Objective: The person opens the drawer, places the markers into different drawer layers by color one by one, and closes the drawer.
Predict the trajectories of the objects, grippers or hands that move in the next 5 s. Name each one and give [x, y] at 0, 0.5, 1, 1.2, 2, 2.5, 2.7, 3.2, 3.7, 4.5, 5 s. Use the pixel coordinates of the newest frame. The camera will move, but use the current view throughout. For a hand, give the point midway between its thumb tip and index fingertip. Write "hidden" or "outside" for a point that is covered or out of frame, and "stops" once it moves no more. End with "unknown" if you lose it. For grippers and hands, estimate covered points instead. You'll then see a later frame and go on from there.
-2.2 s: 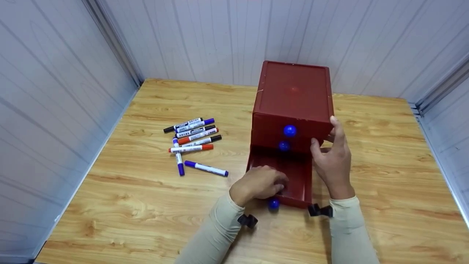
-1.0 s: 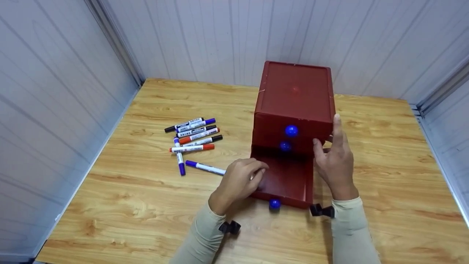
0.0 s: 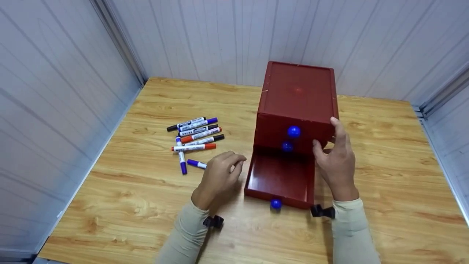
white marker with red cap: [193, 147] [193, 147] [193, 147] [195, 147] [199, 152] [201, 155] [201, 156] [204, 153] [207, 152] [214, 156] [215, 156]
left hand: [241, 160] [233, 160] [213, 152] [208, 149] [198, 151] [200, 153] [201, 155] [203, 152] [206, 150] [214, 153] [216, 152]

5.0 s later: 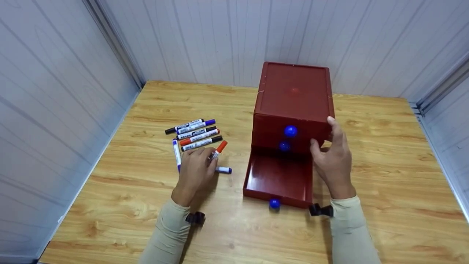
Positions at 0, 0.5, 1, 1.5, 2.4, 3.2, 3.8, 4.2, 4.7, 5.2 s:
white marker with red cap: [213, 158] [219, 158] [225, 160] [227, 160] [238, 161] [255, 167] [262, 171] [265, 172] [272, 180] [272, 179]
left hand: [214, 153] [220, 156] [225, 158] [228, 157] [239, 159] [256, 166] [265, 169] [269, 171] [276, 179] [274, 178]

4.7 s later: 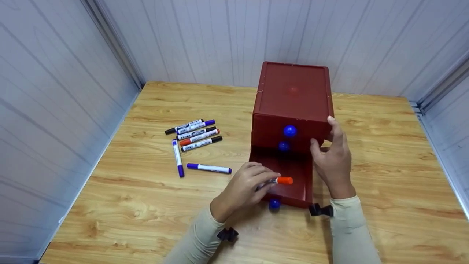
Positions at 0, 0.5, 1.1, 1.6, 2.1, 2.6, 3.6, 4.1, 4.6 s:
white marker with red cap: [272, 180] [271, 179] [269, 180] [272, 180] [273, 181] [273, 192] stops
left hand: [276, 179] [274, 178] [271, 179] [272, 180] [273, 180] [272, 179] [262, 166] [251, 162] [238, 165]

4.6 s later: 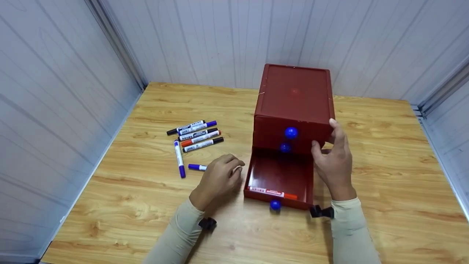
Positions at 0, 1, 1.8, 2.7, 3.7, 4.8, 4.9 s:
left hand: [240, 166] [206, 147] [192, 144] [192, 144] [190, 144] [192, 147] [192, 147]

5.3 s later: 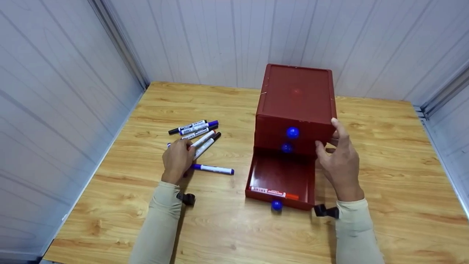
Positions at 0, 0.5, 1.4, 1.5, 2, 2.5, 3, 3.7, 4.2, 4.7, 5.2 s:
white marker with red cap: [200, 142] [198, 143] [197, 145] [198, 144] [207, 146] [213, 151] [234, 162] [248, 165] [260, 166] [271, 172] [278, 182]
left hand: [191, 146] [188, 142] [192, 145] [192, 145] [202, 147] [206, 154] [224, 165] [238, 165] [251, 166] [263, 171] [272, 179]

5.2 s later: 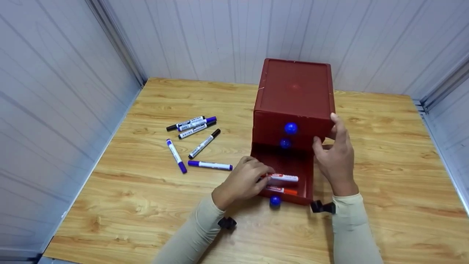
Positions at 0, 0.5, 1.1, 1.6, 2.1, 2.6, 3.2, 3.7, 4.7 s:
left hand: [270, 174] [269, 176] [269, 177] [269, 180] [267, 180] [270, 194] [275, 202] [276, 203] [276, 198]

